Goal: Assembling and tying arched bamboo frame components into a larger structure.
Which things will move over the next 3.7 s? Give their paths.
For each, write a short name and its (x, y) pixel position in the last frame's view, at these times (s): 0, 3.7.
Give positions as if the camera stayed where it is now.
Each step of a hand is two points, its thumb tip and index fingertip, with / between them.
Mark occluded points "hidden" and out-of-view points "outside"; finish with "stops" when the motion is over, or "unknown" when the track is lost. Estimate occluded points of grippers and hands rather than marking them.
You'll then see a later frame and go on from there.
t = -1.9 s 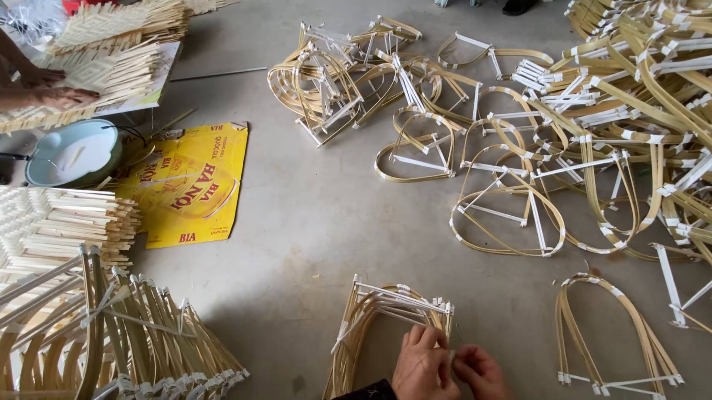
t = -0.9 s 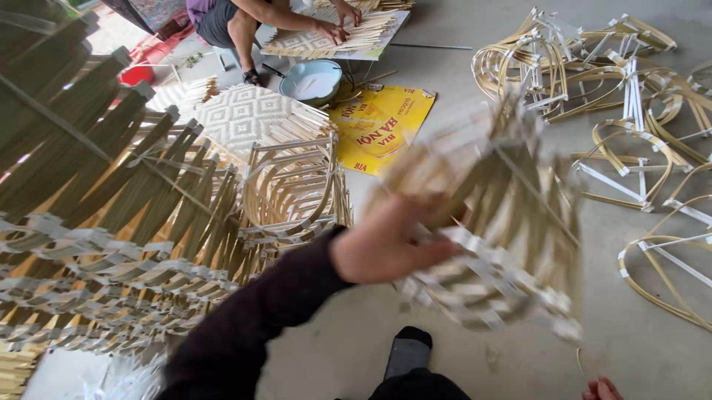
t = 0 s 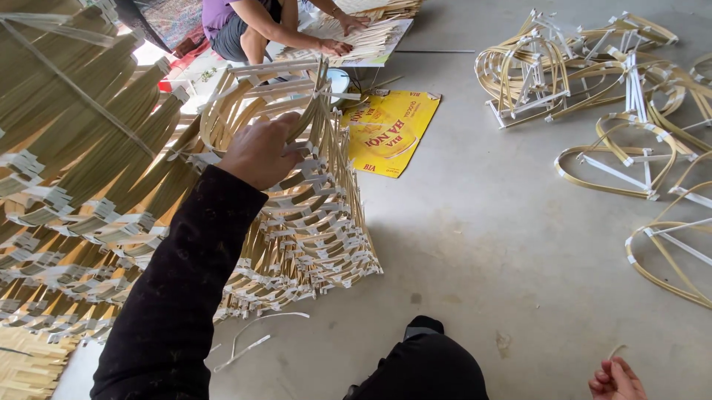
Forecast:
tied bundle of bamboo arches: (273, 128) (340, 175)
left hand: (302, 157)/(295, 120) (400, 308)/(404, 307)
right hand: (618, 363)/(614, 360) (484, 324)/(477, 311)

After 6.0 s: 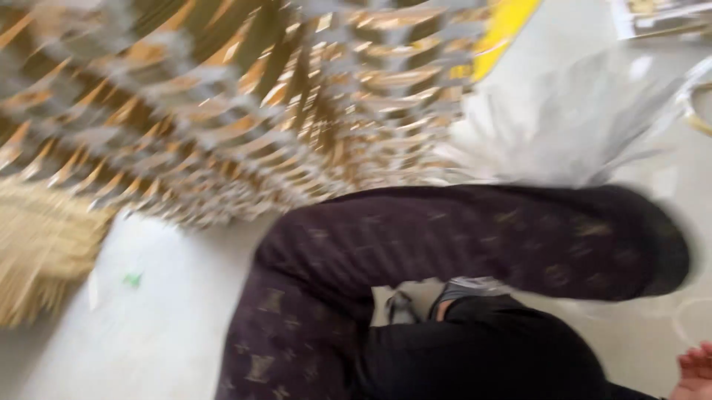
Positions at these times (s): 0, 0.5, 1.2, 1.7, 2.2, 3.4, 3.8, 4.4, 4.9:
bunch of white plastic strips: (556, 128) outside (604, 211) (481, 194) stops
white plastic tying strip: hidden hidden (659, 376) (596, 375) (589, 369) outside outside outside outside
left hand: (411, 147)/(427, 124) (566, 211)/(620, 208) unknown
right hand: (709, 358)/(697, 350) outside (577, 297)/(565, 292) (507, 254)/(502, 259) (528, 245)/(520, 248) unknown

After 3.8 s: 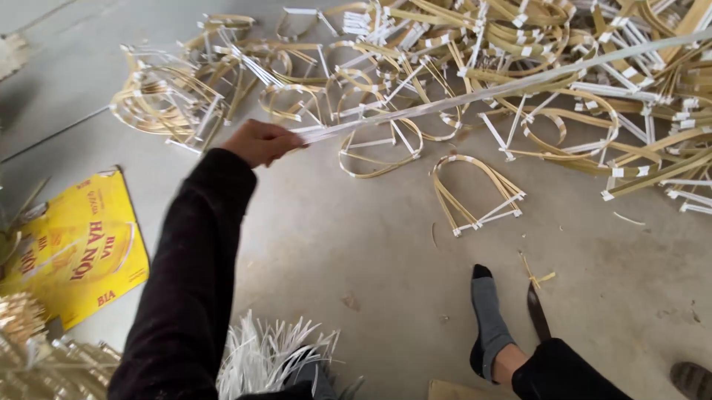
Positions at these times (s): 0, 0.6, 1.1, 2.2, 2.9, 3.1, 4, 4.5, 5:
white plastic tying strip: (501, 91) (383, 102) (355, 158) (338, 232) (319, 232) stops
arched bamboo frame: (381, 141) (381, 141) (381, 141) (380, 148) (341, 246) (338, 245) (333, 243) (333, 243) hidden
arched bamboo frame: (376, 150) (376, 150) (376, 150) (376, 150) (376, 150) (359, 153) (317, 234) (325, 238) hidden
arched bamboo frame: (352, 128) (352, 128) (352, 128) (352, 128) (352, 128) (352, 128) (352, 128) (342, 151) (334, 244)
left hand: (295, 146)/(296, 149) (360, 136)/(370, 134) (289, 210)/(294, 213) (316, 258)/(318, 261) (306, 261)/(302, 255) (315, 264)/(305, 260) (305, 278)/(311, 269) (309, 265)/(291, 254) (304, 258)/(296, 255)

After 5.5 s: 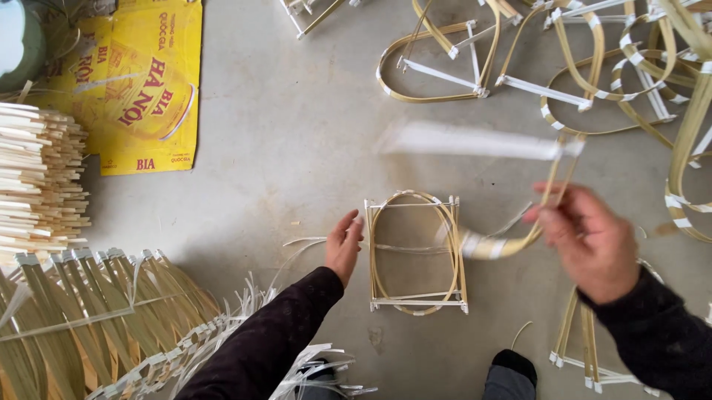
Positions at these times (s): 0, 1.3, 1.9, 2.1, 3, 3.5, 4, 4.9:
arched bamboo frame: (501, 189) (416, 256) hidden hidden hidden hidden hidden hidden
arched bamboo frame: hidden hidden (469, 168) (469, 168) (416, 258) (417, 258) hidden hidden
arched bamboo frame: hidden hidden hidden hidden outside (702, 144) (424, 242) (425, 244)
arched bamboo frame: (601, 91) (601, 91) (601, 91) (601, 91) (601, 91) (601, 91) (601, 91) (478, 168)
left hand: (362, 225)/(358, 212) (404, 201)/(383, 159) (351, 226)/(368, 219) (362, 249)/(368, 235) (353, 234)/(356, 225) (374, 246)/(362, 217) (354, 226)/(359, 216) (373, 238)/(368, 215)

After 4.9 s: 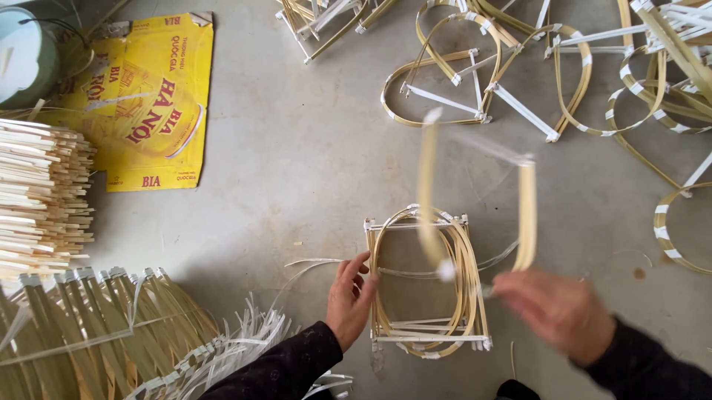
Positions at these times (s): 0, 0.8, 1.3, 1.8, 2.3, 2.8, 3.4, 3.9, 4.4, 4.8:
white plastic tying strip: (406, 273) (406, 273) (406, 273) (406, 273) (406, 273) (406, 273) (406, 273) (406, 273) (356, 291) (362, 295)
arched bamboo frame: (478, 211) (425, 285) (425, 285) hidden hidden hidden hidden hidden hidden hidden
arched bamboo frame: (543, 80) (542, 74) (455, 216) (423, 289) (423, 289) hidden hidden hidden hidden hidden
arched bamboo frame: (610, 83) (610, 83) (610, 83) (610, 83) (610, 108) (430, 283) stops
left hand: (373, 277)/(368, 253) (371, 271)/(363, 242) (357, 257)/(364, 244) (372, 275)/(367, 248) (356, 257)/(358, 240) (376, 280)/(365, 251) (360, 267)/(371, 267) (355, 286)/(354, 276) (340, 294)/(339, 294) (344, 302)/(359, 291)
right hand: (512, 296)/(506, 281) (520, 148)/(545, 120) (490, 296)/(490, 281) (530, 247)/(528, 228) (639, 211)/(650, 198) (489, 270)/(496, 244) (475, 290)/(461, 282) (531, 249)/(518, 243) (467, 264)/(458, 240) (418, 289)/(409, 282)

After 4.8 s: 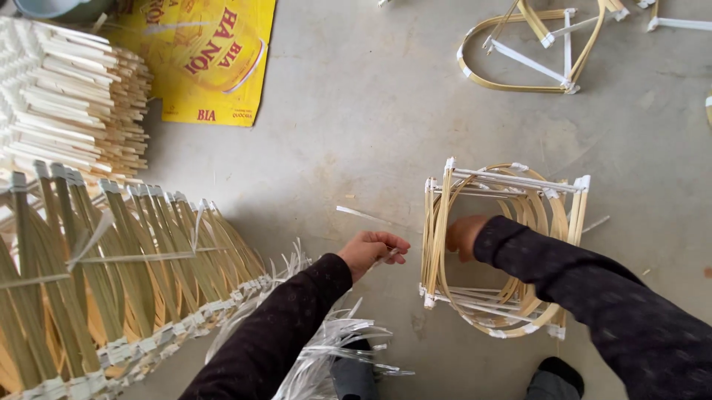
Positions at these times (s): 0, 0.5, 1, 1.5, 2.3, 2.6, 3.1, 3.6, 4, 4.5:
white plastic tying strip: (409, 251) (418, 226) (421, 236) (432, 224) (446, 250) (454, 228) (453, 235) (446, 227) (459, 218) (472, 209)
left hand: (387, 255)/(403, 248) (403, 234)/(410, 236) (397, 238)/(401, 235) (407, 226)/(414, 221) (430, 228)/(440, 224) (444, 222)/(448, 223) (440, 247)/(454, 237) (409, 199)/(419, 214) (412, 191)/(398, 210) (461, 205)/(459, 213)
right hand: (462, 255)/(452, 247) (462, 248)/(457, 244) (486, 220)/(488, 216) (466, 235)/(456, 231) (448, 247)/(438, 231) (462, 219)/(456, 198) (459, 223)/(449, 224) (483, 198)/(474, 203) (485, 193)/(481, 204) (472, 210)/(468, 200)

